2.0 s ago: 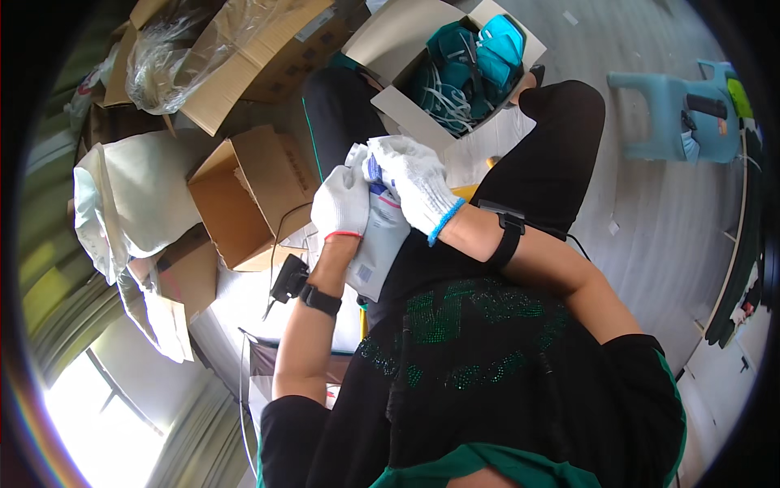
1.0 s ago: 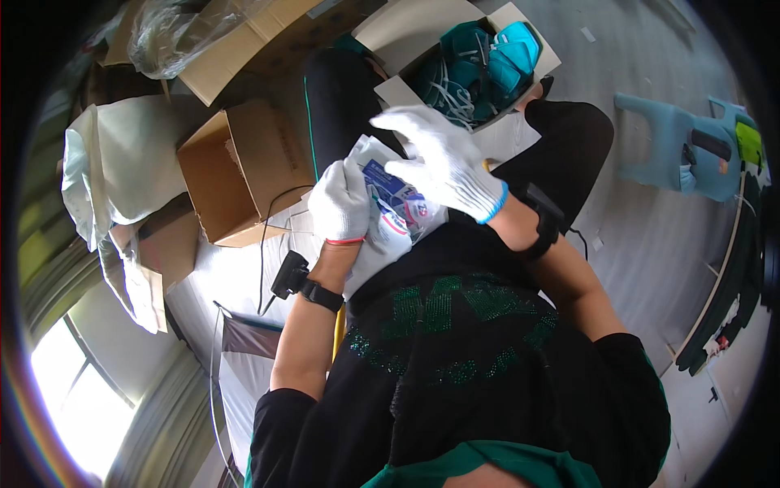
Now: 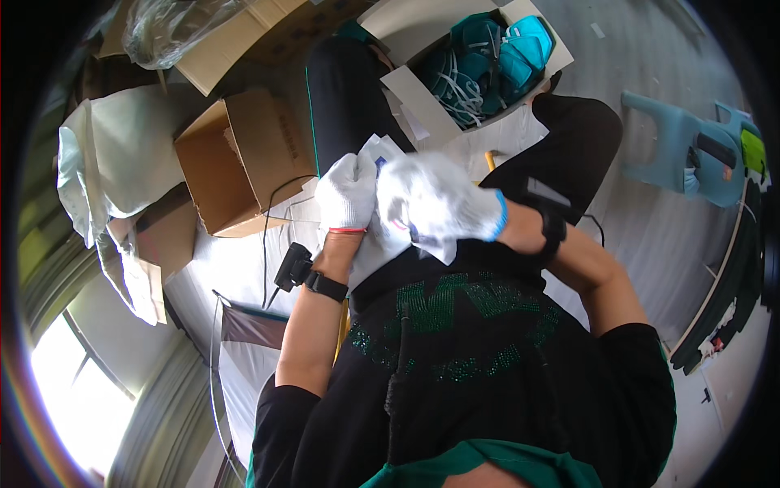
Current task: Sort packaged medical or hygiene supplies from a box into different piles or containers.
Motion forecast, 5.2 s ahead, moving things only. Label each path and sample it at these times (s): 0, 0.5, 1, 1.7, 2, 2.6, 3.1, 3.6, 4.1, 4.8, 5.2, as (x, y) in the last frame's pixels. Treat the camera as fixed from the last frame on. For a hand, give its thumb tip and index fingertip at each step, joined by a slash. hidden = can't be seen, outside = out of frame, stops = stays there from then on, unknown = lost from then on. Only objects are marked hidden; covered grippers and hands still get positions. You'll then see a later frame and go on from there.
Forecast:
stack of opened white mask packets: (385, 226) (399, 216) (390, 214) (402, 212) (403, 214) (392, 220) (400, 159) (473, 122) (478, 169) (463, 87) (463, 81)
left hand: (363, 157)/(357, 176) (359, 150)/(354, 175) (357, 152)/(351, 177) (357, 151)/(353, 177) (368, 157)/(358, 174) (345, 151)/(350, 177) (345, 94)/(353, 95) (442, 78)/(436, 90) (460, 167)/(467, 173) (443, 103)/(400, 49) (442, 85)/(442, 24)
right hand: (407, 211)/(389, 196) (391, 153)/(393, 129) (384, 156)/(381, 144) (480, 253)/(479, 248) (387, 149)/(384, 142) (470, 263)/(466, 264) (436, 214)/(425, 145) (509, 78)/(510, 67) (508, 129)/(513, 119) (497, 85)/(503, 80) (487, 80)/(499, 87)

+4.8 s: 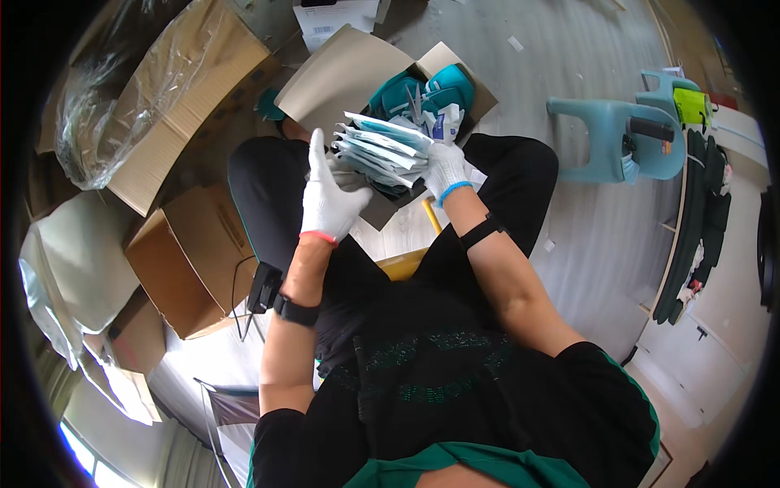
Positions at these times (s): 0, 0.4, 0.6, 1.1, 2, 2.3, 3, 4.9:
stack of opened white mask packets: (388, 150) (386, 151) (385, 146) (385, 142) (407, 135) (410, 137) (426, 161) (420, 60)
left hand: (372, 189)/(318, 137) (367, 169)/(355, 105) (360, 165)/(352, 118) (349, 149)/(344, 126) (325, 121)/(325, 116) (328, 122)/(331, 119) (353, 136)/(358, 124) (407, 67)/(396, 55)
right hand: (421, 141)/(425, 132) (410, 138)/(422, 140) (410, 141)/(420, 132) (418, 175)/(449, 123) (448, 153)/(451, 148) (459, 159)/(462, 155) (487, 175)/(491, 164) (454, 113)/(439, 120)

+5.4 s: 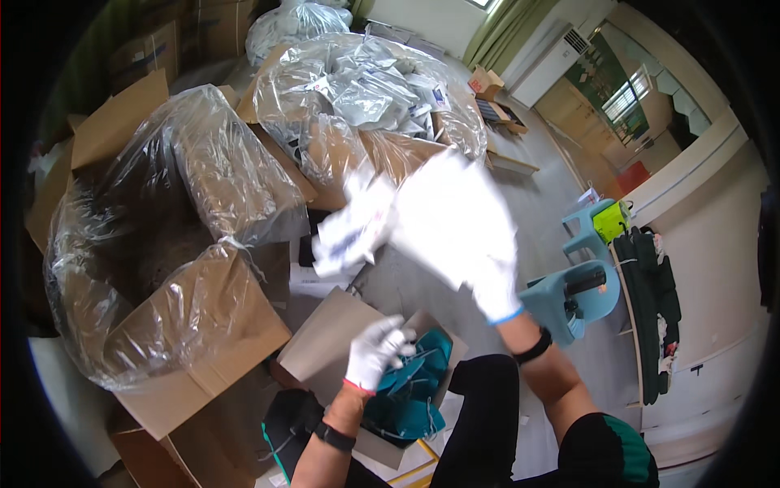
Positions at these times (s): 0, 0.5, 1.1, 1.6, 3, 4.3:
black-handled scissors: hidden hidden hidden hidden (447, 413) (392, 396)
pile of teal masks: (407, 388) (407, 388) (408, 386) (406, 377) (402, 385) (394, 399)
left hand: (401, 333)/(401, 321) (370, 327)/(373, 322) (387, 361)/(385, 361) (402, 413)/(407, 376) (368, 375)/(361, 369) (395, 405)/(380, 410)
right hand: (475, 248)/(470, 239) (419, 179)/(408, 177) (433, 409)/(437, 404) (414, 400)/(410, 388) (454, 399)/(450, 397) (416, 415)/(405, 412)

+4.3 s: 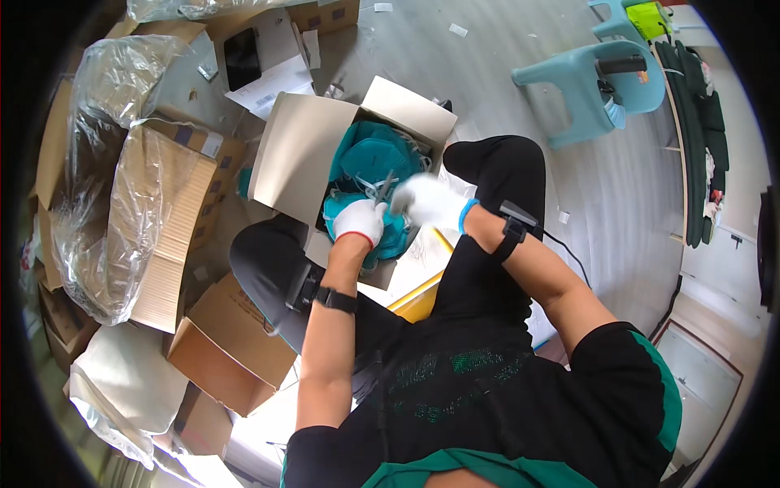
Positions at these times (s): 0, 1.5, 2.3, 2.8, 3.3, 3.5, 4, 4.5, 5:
black-handled scissors: (381, 193) (352, 187) (382, 188) (396, 181) (390, 215) (404, 214) (405, 209) (446, 198) (440, 191)
pile of teal masks: (369, 195) (378, 197) (378, 204) (368, 213) (394, 205) stops
large stack of white mask packets: hidden hidden (379, 138) (379, 138) (379, 138) (379, 138) (379, 138) (385, 151) (405, 148)
left hand: (384, 203)/(373, 212) (360, 183)/(365, 207) (372, 162)/(382, 176) (357, 159)/(362, 157) (334, 187)/(332, 183) (361, 161)/(362, 159) (359, 156)/(359, 153) (368, 164)/(358, 167) (377, 164)/(366, 169)
right hand: (410, 212)/(397, 210) (392, 167)/(404, 144) (422, 193)/(417, 186) (395, 193)/(399, 170) (394, 235)/(397, 221) (408, 232)/(410, 218) (408, 233)/(409, 211) (427, 214)/(450, 206) (414, 203)/(439, 197)

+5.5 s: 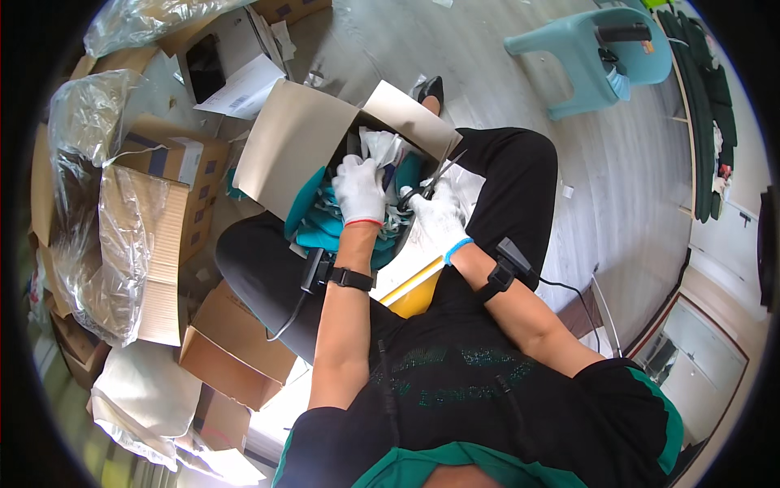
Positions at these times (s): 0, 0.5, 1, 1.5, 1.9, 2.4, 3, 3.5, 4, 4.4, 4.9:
black-handled scissors: (426, 181) (427, 182) (427, 179) (443, 205) (413, 245) (338, 159) (472, 157) (389, 155) (408, 145) (412, 147) (412, 166)
small white-lined cardboard box: (366, 185) (366, 185) (366, 185) (366, 185) (366, 185) (348, 157) (365, 130) (344, 145) (352, 141) stops
large stack of white mask packets: (381, 149) (369, 150) (383, 178) (293, 212) (248, 241) (215, 233) (349, 210) (361, 162) (344, 151) (341, 143) (346, 139)
left hand: (378, 173)/(372, 170) (362, 158)/(355, 160) (356, 181)/(355, 181) (244, 212)/(237, 217) (205, 244)/(205, 251) (186, 272)/(183, 271) (265, 174)/(260, 185) (316, 122)/(291, 127) (373, 152)/(350, 156) (378, 128)/(369, 137) (403, 136)/(394, 138)

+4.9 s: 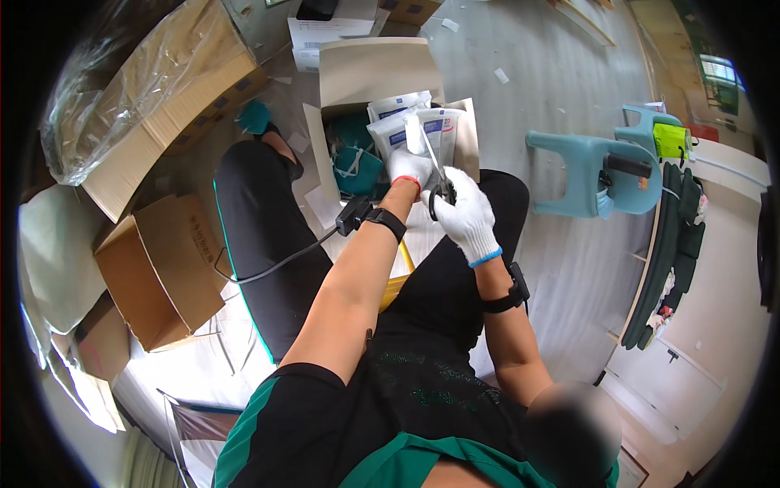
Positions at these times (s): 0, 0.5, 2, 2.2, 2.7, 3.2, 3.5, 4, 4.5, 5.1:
black-handled scissors: (439, 178) (468, 202) (419, 214) (414, 214) (416, 219) (439, 215) (423, 157) (426, 170) (431, 174) (441, 164)
small stack of white mask packets: (420, 137) (410, 154) (391, 169) (382, 171) (387, 172) (366, 144) (361, 161) (364, 167) (368, 170) (399, 210)
left hand: (431, 157)/(419, 156) (436, 165)/(441, 146) (393, 174)/(393, 165) (387, 181)/(388, 177) (394, 179)/(389, 178) (374, 126)/(367, 117) (361, 144)/(355, 136) (367, 154)/(358, 147) (370, 156)/(363, 151) (393, 199)/(400, 189)
right hand: (427, 196)/(443, 175) (460, 216)/(468, 207) (404, 222)/(408, 219) (400, 211)/(405, 211) (403, 210)/(405, 221) (429, 224)/(443, 205) (420, 183)/(432, 162) (433, 184)/(437, 164) (436, 203)/(437, 185) (425, 169)/(441, 169)

